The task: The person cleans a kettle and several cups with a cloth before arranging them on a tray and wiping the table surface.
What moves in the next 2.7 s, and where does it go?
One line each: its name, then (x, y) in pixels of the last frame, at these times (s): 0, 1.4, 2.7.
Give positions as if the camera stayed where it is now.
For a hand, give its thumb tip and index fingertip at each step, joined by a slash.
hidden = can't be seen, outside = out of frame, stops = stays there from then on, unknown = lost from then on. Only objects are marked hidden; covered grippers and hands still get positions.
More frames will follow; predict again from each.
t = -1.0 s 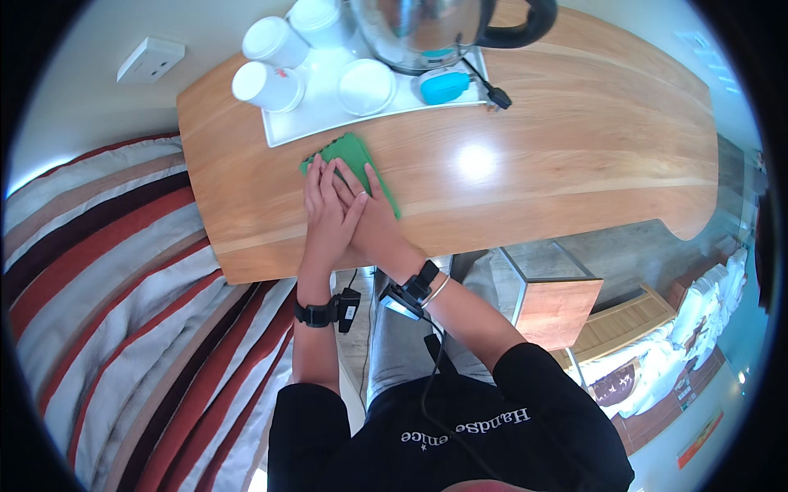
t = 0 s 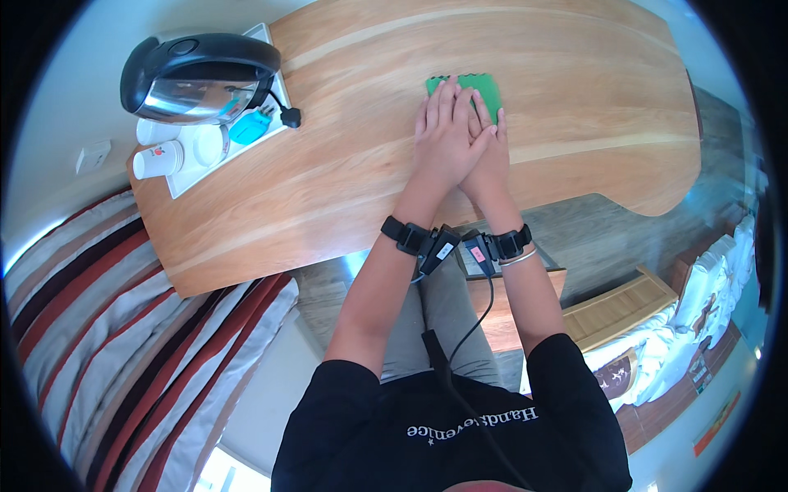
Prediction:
green cleaning cloth: (468, 101) (363, 205) (338, 65)
left hand: (492, 130)/(466, 88) (357, 215)/(339, 189) (347, 87)/(329, 70)
right hand: (442, 141)/(447, 98) (366, 229)/(370, 191) (346, 81)/(327, 49)

